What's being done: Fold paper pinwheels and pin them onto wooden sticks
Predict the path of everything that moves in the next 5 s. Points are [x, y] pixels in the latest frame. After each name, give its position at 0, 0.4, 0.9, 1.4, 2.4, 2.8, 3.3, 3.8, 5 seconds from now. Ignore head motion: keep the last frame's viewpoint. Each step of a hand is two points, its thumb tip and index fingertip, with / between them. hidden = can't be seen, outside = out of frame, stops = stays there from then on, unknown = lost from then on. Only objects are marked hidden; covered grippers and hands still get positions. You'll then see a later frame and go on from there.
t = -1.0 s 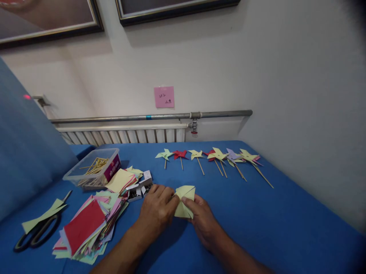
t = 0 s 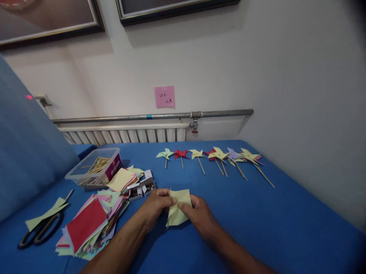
pale yellow pinwheel paper: [178, 206] [178, 213] [180, 215] [179, 198] [184, 198] [186, 198] [185, 197] [185, 198] [181, 204]
left hand: [179, 202]/[177, 202] [174, 199]/[171, 186] [178, 217]/[177, 208] [179, 199]/[176, 190] [172, 193]/[174, 198] [175, 195]/[179, 199] [176, 197]/[180, 201] [176, 198]/[180, 203] [176, 198]/[174, 188]
right hand: [177, 203]/[172, 202] [179, 212]/[174, 214] [179, 213]/[175, 214] [177, 197]/[173, 193] [179, 198]/[176, 195] [180, 196]/[177, 193] [180, 197]/[177, 195] [182, 192]/[176, 196] [178, 204]/[173, 203]

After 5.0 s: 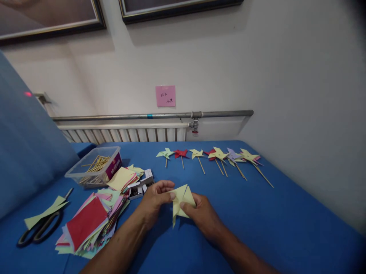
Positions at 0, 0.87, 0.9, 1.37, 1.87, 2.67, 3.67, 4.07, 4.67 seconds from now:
pale yellow pinwheel paper: [182, 202] [176, 191] [175, 190] [182, 194] [185, 194] [185, 193] stops
left hand: [178, 197]/[175, 187] [176, 196]/[175, 184] [176, 195]/[175, 183] [185, 198]/[180, 187] [174, 190]/[175, 194] [179, 196]/[183, 199] [180, 197]/[186, 198] [178, 194]/[182, 197] [181, 196]/[184, 199]
right hand: [180, 203]/[175, 202] [189, 186]/[180, 186] [186, 189]/[179, 186] [181, 194]/[177, 187] unknown

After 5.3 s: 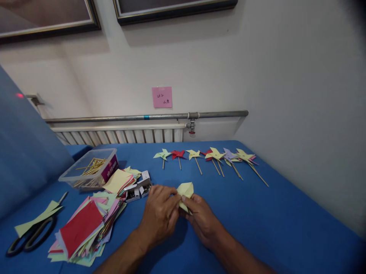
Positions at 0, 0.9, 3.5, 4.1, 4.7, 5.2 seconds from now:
left hand: [176, 202]/[182, 202] [173, 197]/[178, 190] [175, 196]/[178, 200] [176, 196]/[178, 200] [177, 196]/[178, 198] [178, 198]/[180, 196]

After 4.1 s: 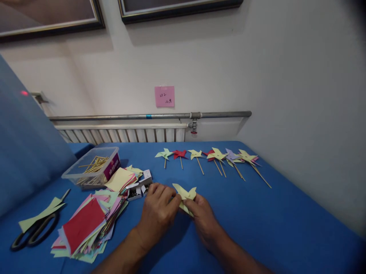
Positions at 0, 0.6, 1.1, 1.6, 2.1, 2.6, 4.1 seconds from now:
left hand: [178, 195]/[180, 200] [179, 196]/[180, 198] [180, 198]/[182, 196] [172, 191]/[174, 190] [182, 200]/[177, 192] [147, 184]/[151, 187] [144, 181]/[145, 185]

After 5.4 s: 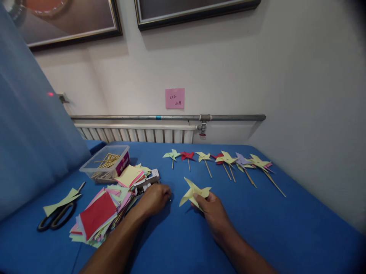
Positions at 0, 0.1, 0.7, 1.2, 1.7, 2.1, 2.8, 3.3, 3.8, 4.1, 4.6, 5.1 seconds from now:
small metal thumbtack: [170, 199] [170, 199] hidden hidden [191, 199] stops
left hand: [165, 195]/[169, 200] [165, 197]/[171, 202] [168, 201]/[171, 205] [170, 193]/[172, 198] [185, 197]/[188, 200] [187, 197]/[188, 200] [186, 199]/[185, 204] [186, 200]/[185, 204] [185, 199]/[184, 203] stops

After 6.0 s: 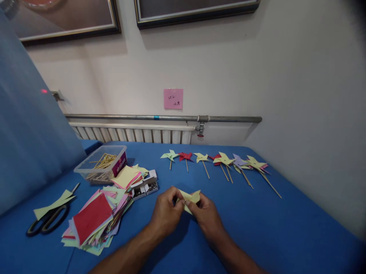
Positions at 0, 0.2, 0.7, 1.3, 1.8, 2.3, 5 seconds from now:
pale yellow pinwheel paper: [189, 199] [189, 199] [188, 198] [183, 199] [179, 194] [187, 195] [193, 193]
small metal thumbtack: [185, 202] [185, 202] hidden hidden [179, 194] hidden hidden
left hand: [181, 201]/[181, 203] [181, 201]/[181, 203] [184, 192]/[179, 192] [186, 199]/[180, 194] [182, 194]/[175, 188] [187, 198]/[181, 195] [101, 150]/[96, 155]
right hand: [183, 199]/[185, 199] [184, 198]/[185, 197] [186, 197]/[190, 195] [184, 199]/[186, 194] [190, 192]/[188, 190] [185, 195]/[185, 194] [190, 194]/[194, 192]

